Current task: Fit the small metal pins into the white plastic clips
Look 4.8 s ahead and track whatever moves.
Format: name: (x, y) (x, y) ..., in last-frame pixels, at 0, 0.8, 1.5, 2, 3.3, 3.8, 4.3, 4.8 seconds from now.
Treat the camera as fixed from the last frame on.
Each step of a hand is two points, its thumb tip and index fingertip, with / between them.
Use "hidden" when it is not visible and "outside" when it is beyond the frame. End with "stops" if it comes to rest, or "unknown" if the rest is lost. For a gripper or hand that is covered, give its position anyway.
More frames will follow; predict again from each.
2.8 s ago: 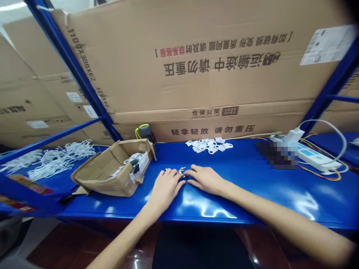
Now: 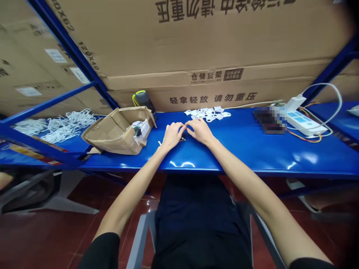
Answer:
left hand: (185, 126)/(185, 130) (182, 128)/(183, 131) (181, 129)/(181, 133) (179, 129)/(181, 131) (180, 133)/(180, 133) (171, 133)/(177, 132) (171, 133)/(175, 133) (176, 133)/(178, 133)
right hand: (187, 128)/(184, 127) (191, 130)/(189, 128) (193, 129)/(191, 129) (182, 139)/(184, 138) (198, 130)/(195, 131) (201, 127)/(200, 129) (182, 135)/(183, 136) (183, 130)/(181, 131)

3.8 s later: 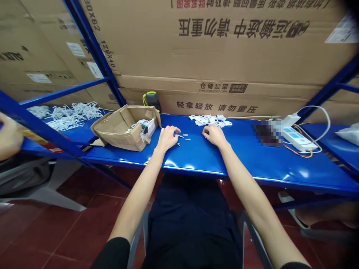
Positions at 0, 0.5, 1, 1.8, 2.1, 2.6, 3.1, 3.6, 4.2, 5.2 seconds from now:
left hand: (176, 135)/(181, 134) (176, 134)/(179, 135) (181, 135)/(182, 136) (185, 137)/(184, 138) (185, 137)/(185, 138) (182, 131)/(182, 131) (179, 135)/(180, 137) (188, 135)/(185, 139) (189, 138)/(188, 139) (184, 133)/(183, 134)
right hand: (204, 133)/(203, 134) (186, 137)/(186, 138) (187, 133)/(185, 134) (185, 138)/(185, 138) (196, 137)/(195, 137) (208, 130)/(208, 131) (206, 131)/(205, 134) (191, 139)/(190, 138) (189, 139)/(188, 139) (206, 133)/(205, 134)

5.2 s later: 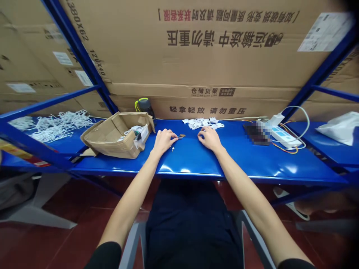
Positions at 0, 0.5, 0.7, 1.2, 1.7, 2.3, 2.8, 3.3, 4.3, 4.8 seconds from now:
small metal pin: hidden hidden hidden (173, 143) (183, 145) (183, 146) (178, 141) (176, 140) (179, 144) (178, 140)
left hand: (178, 138)/(177, 139) (172, 135)/(171, 137) (171, 142)/(169, 144) (172, 144)/(171, 145) (181, 145)/(182, 147) (182, 146)/(181, 147) (177, 141)/(176, 142) (174, 139)/(174, 139) (178, 143)/(178, 143) (177, 140)/(175, 139)
right hand: (199, 136)/(198, 137) (204, 131)/(200, 131) (197, 134)/(193, 135) (173, 155)/(172, 153) (183, 146)/(182, 144) (186, 147)/(184, 147) (203, 139)/(200, 139) (202, 133)/(200, 135) (200, 136)/(198, 136) (205, 134)/(203, 134)

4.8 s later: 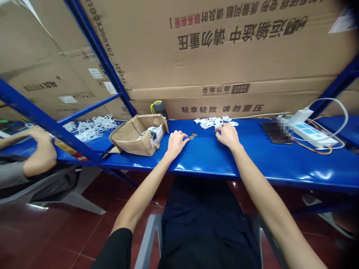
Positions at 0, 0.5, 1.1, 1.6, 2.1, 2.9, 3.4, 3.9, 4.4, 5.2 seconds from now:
small metal pin: hidden hidden hidden hidden (195, 145) (189, 138) hidden hidden hidden hidden
small metal pin: hidden hidden hidden hidden hidden hidden hidden (191, 148) (195, 140) (192, 141)
left hand: (189, 139)/(188, 138) (189, 138)/(189, 139) (174, 146)/(174, 143) (178, 148)/(179, 146) (194, 146)/(194, 147) (187, 140)/(188, 139) (179, 146)/(179, 146) (191, 148)/(191, 148) (195, 140)/(196, 141) (190, 141)/(191, 142)
right hand: (217, 132)/(215, 132) (215, 131)/(213, 131) (198, 139)/(193, 136) (195, 141)/(191, 137) (196, 146)/(195, 146) (216, 134)/(216, 134) (201, 139)/(199, 140) (193, 149)/(191, 146) (195, 141)/(194, 142) (217, 134)/(215, 134)

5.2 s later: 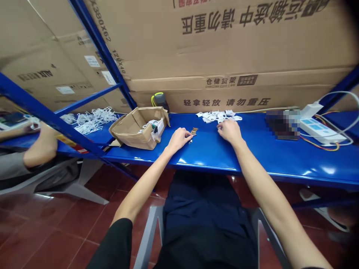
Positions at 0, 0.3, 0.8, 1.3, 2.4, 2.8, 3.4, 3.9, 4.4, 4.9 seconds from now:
small metal pin: hidden hidden (193, 143) (190, 145) (201, 137) (202, 128) (201, 129) (201, 129) hidden hidden
small metal pin: hidden hidden hidden hidden hidden hidden hidden (186, 139) (203, 137) (203, 131)
left hand: (192, 136)/(192, 136) (188, 134)/(189, 136) (194, 143)/(192, 143) (187, 147)/(193, 146) (199, 136)/(198, 137) (200, 128)/(199, 129) (178, 131)/(179, 133) (186, 139)/(186, 140) (202, 137)/(204, 137) (203, 131)/(204, 133)
right hand: (219, 128)/(217, 128) (221, 127)/(218, 126) (194, 143)/(194, 143) (192, 146)/(191, 144) (208, 135)/(208, 136) (217, 128)/(215, 128) (217, 126)/(213, 127) (206, 132)/(203, 133) (202, 137)/(202, 138) (203, 131)/(203, 132)

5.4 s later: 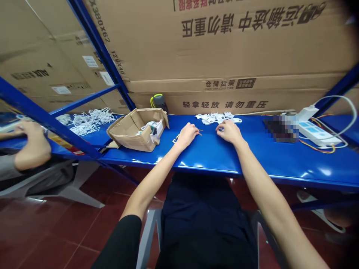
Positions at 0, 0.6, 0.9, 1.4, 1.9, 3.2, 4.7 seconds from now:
left hand: (198, 132)/(198, 133) (179, 128)/(180, 129) (184, 136)/(184, 136) (204, 125)/(205, 126) (205, 127)/(206, 127) (184, 130)/(189, 129) (201, 128)/(202, 129)
right hand: (218, 131)/(216, 132) (218, 126)/(217, 128) (213, 128)/(212, 130) (202, 127)/(201, 124) (205, 127)/(203, 127) (221, 125)/(219, 125) (215, 127)/(211, 127)

